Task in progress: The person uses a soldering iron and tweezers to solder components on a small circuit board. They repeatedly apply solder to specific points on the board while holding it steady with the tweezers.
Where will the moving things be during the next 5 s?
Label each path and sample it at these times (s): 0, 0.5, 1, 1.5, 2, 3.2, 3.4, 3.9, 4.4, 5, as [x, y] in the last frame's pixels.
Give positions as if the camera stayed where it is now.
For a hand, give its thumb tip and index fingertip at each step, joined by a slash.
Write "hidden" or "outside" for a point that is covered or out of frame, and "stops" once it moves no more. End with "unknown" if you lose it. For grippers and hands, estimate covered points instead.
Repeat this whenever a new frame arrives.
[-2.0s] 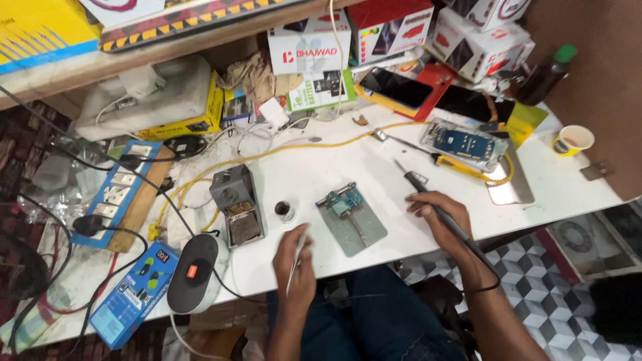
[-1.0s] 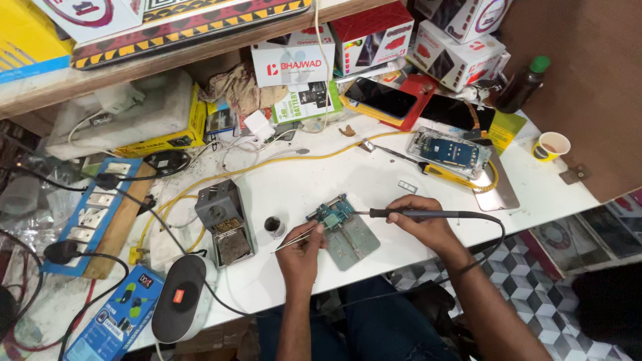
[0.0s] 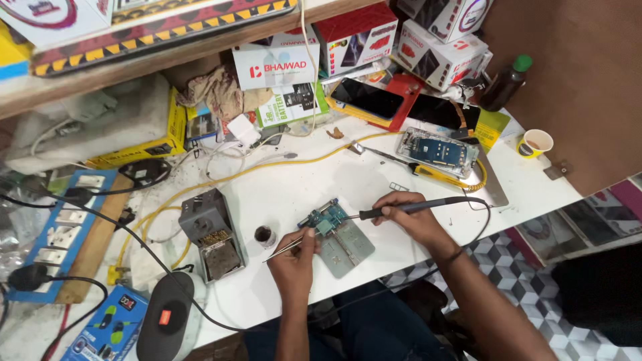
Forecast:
right hand: [382, 210]/[375, 208] [380, 212]/[373, 210] [379, 214]/[372, 212] [381, 219]/[373, 214] stops

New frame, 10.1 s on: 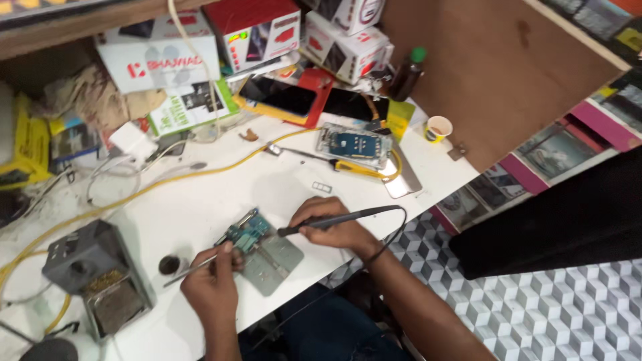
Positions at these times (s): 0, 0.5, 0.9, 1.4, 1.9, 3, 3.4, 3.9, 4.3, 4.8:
black soldering iron: [321, 223] [317, 222] [318, 224] [318, 225] [317, 226] [317, 223] [331, 216] stops
metal tweezers: [194, 269] [194, 268] [195, 269] [195, 269] [191, 272] [191, 270] [208, 259] [205, 264] [205, 263] [208, 257]
left hand: [228, 246]/[231, 247] [227, 244]/[230, 246] [227, 244]/[231, 247] [227, 244]/[230, 247] [225, 246]/[229, 248] [228, 245]/[232, 248] [241, 236]/[244, 242] [244, 241]/[246, 247] [242, 238]/[242, 242] [237, 236]/[243, 244]
right hand: [303, 232]/[295, 227] [298, 232]/[291, 226] [300, 233]/[293, 228] [299, 234]/[292, 229] [300, 235]/[292, 229] [303, 234]/[294, 228] [315, 224]/[309, 219] [318, 228]/[309, 221] [319, 226]/[311, 220] [317, 218]/[310, 213]

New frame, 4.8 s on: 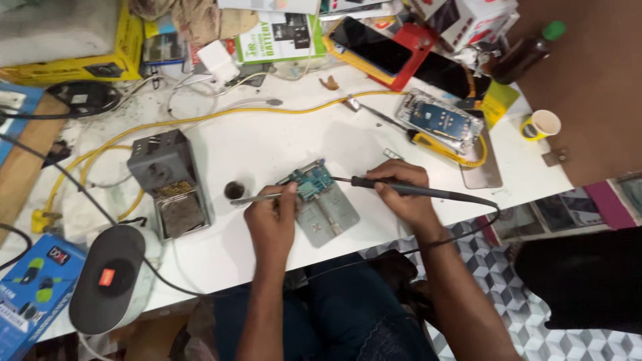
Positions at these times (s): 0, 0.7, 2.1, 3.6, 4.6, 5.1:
right hand: [378, 186]/[371, 179] [377, 189]/[371, 182] [377, 197]/[370, 190] [374, 195]/[370, 189] stops

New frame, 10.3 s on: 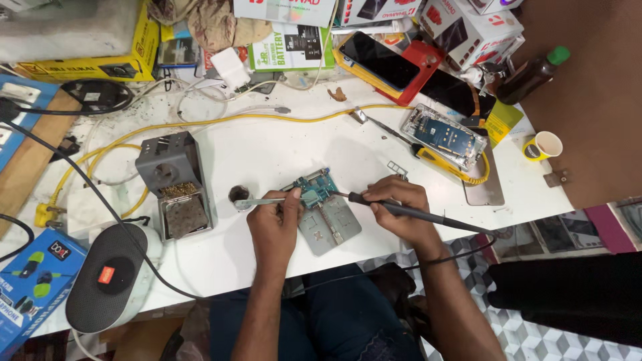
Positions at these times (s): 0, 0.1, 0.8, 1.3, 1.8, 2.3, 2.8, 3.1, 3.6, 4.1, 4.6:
black soldering iron: [395, 209] [394, 211] [396, 213] [395, 213] [395, 213] [394, 213] [393, 214] [393, 214] [391, 216] [390, 216] [390, 222]

